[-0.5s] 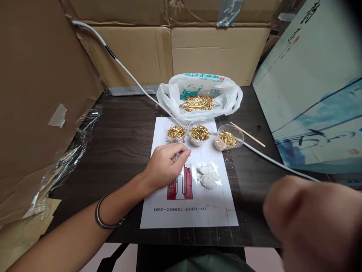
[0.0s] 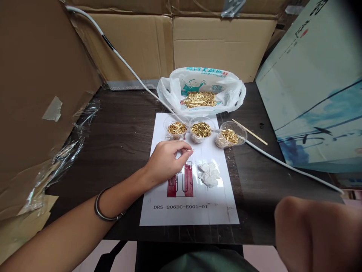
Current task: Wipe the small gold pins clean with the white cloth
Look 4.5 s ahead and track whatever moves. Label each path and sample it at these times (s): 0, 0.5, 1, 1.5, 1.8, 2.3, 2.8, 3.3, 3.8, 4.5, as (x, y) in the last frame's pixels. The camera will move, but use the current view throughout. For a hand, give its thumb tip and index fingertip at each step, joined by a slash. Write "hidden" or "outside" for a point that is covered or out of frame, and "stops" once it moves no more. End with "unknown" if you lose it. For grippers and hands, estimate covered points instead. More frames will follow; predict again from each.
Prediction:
small gold pin: (192, 150) (193, 150) (194, 150) (196, 150) (195, 150) (195, 150) (195, 156) (195, 160) (195, 160) hidden
left hand: (191, 152)/(192, 153) (189, 151)/(188, 155) (190, 155)/(186, 162) (193, 153)/(194, 151) (193, 153)/(195, 152) (194, 152)/(195, 152) (192, 160)/(190, 161) (193, 161)/(191, 163) stops

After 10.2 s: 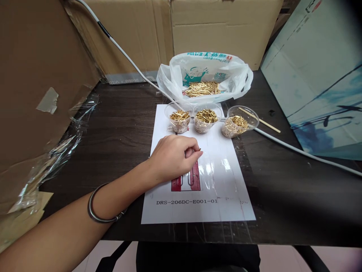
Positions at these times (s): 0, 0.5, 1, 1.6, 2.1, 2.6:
crumpled white cloth: hidden (284, 142) (218, 147) stops
small gold pin: (201, 150) (201, 151) (199, 145) (197, 142) (198, 144) (201, 144)
left hand: (200, 154)/(196, 157) (199, 154)/(195, 158) (196, 148)/(192, 154) (195, 144)/(195, 148) stops

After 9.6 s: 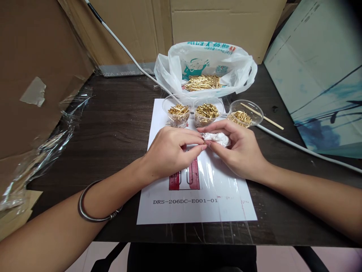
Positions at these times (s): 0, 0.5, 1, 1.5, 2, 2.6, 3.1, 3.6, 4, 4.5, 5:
crumpled white cloth: (217, 139) (217, 141) (218, 140) (216, 140) (217, 137) (215, 139) (212, 146) (211, 151) (211, 152) (209, 155) (211, 153)
small gold pin: hidden hidden hidden (204, 132) (205, 137) (204, 142) (202, 143) (200, 143) (201, 144) (203, 145) (205, 146)
left hand: (204, 146)/(209, 148) (206, 139)/(211, 137) (206, 134)/(207, 134) (206, 136)/(207, 136) (206, 141)/(208, 140) (204, 145)/(207, 149) (201, 146)/(201, 154) (198, 145)/(200, 149) (198, 146)/(200, 152) (199, 146)/(201, 152) (202, 150)/(199, 159)
right hand: (208, 143)/(205, 131) (204, 147)/(202, 133) (206, 142)/(200, 136) (213, 133)/(212, 143) (210, 137)/(208, 135) (208, 140)/(206, 139) (207, 143)/(200, 145) (205, 143)/(201, 144) (203, 146)/(202, 146) (203, 145)/(208, 152) (209, 141)/(217, 152)

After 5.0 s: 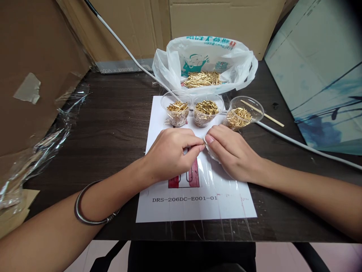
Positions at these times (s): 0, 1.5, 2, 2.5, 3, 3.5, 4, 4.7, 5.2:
left hand: (202, 148)/(199, 157) (200, 148)/(202, 150) (197, 142)/(198, 144) (198, 145)/(200, 147) (198, 145)/(200, 147) (197, 148)/(200, 148) (197, 149)/(200, 149) stops
right hand: (208, 138)/(217, 150) (206, 144)/(211, 152) (206, 141)/(214, 150) (205, 142)/(211, 151) (205, 143)/(210, 150) (203, 144)/(207, 151) stops

